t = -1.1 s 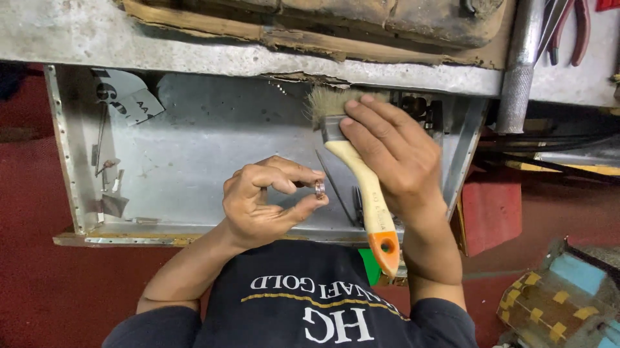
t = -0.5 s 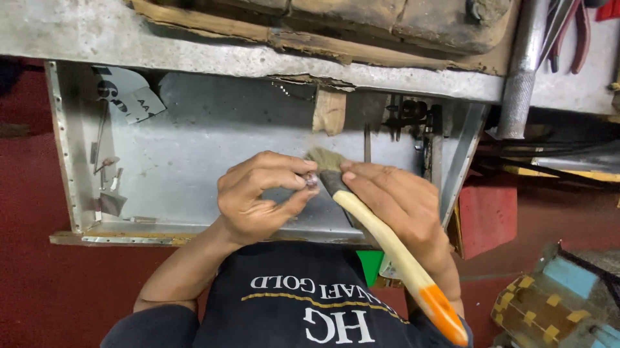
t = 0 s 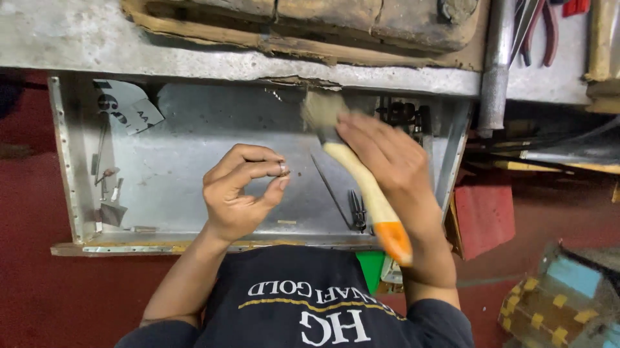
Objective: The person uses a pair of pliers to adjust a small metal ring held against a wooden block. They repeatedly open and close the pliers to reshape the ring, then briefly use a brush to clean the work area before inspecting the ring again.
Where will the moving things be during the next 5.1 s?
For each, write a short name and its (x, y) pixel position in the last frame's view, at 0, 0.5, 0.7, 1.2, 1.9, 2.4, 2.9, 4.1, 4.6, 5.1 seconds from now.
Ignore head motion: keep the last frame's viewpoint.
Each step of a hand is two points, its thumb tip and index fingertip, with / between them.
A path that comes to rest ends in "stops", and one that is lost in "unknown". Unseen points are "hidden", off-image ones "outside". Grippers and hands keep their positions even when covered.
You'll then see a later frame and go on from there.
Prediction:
paintbrush with orange-tipped wooden handle: (355, 169) (370, 151) (375, 150) (342, 201) (346, 219) (398, 198) (383, 179) (260, 192) (280, 219) (367, 223)
small metal ring: (283, 168) (266, 189) hidden hidden hidden hidden (283, 189) (269, 165) hidden hidden
left hand: (286, 174)/(281, 167) (271, 209)/(269, 188) (278, 228)/(276, 205) (258, 218)/(268, 198) (282, 181)/(302, 157) (320, 241)/(315, 233) (278, 189)/(292, 179) (286, 187)/(273, 182) (298, 194)/(285, 196) (300, 197)/(296, 198)
right hand: (351, 150)/(341, 133) (358, 159)/(370, 153) (354, 158)/(365, 154) (300, 213)/(315, 196) (317, 206)/(323, 206) (362, 184)/(369, 174) (348, 176)/(359, 179) (385, 195)/(322, 160) (367, 183)/(303, 167) (334, 205)/(341, 206)

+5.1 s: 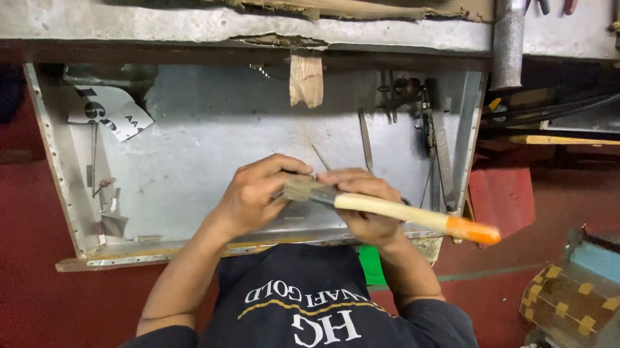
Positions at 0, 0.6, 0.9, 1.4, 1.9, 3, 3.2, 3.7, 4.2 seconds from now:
paintbrush with orange-tipped wooden handle: (378, 206) (395, 140) (403, 143) stops
small metal ring: hidden (300, 189) (313, 150) (307, 148) (305, 155) (310, 150) (306, 146) (304, 127) (274, 122)
left hand: (302, 182)/(297, 184) (302, 200)/(296, 187) (308, 155)/(306, 146) (301, 146)/(302, 137) (303, 153)/(294, 129) (294, 150)/(302, 149) (306, 154)/(306, 145) (258, 128)/(299, 122) (286, 139)/(276, 123)
right hand: (339, 188)/(347, 190) (410, 134)/(395, 122) (351, 146)/(356, 138) (311, 153)/(311, 150) (300, 162)/(304, 141) (303, 159)/(309, 143) (305, 153)/(309, 140) (271, 228)/(258, 180) (410, 141)/(409, 157)

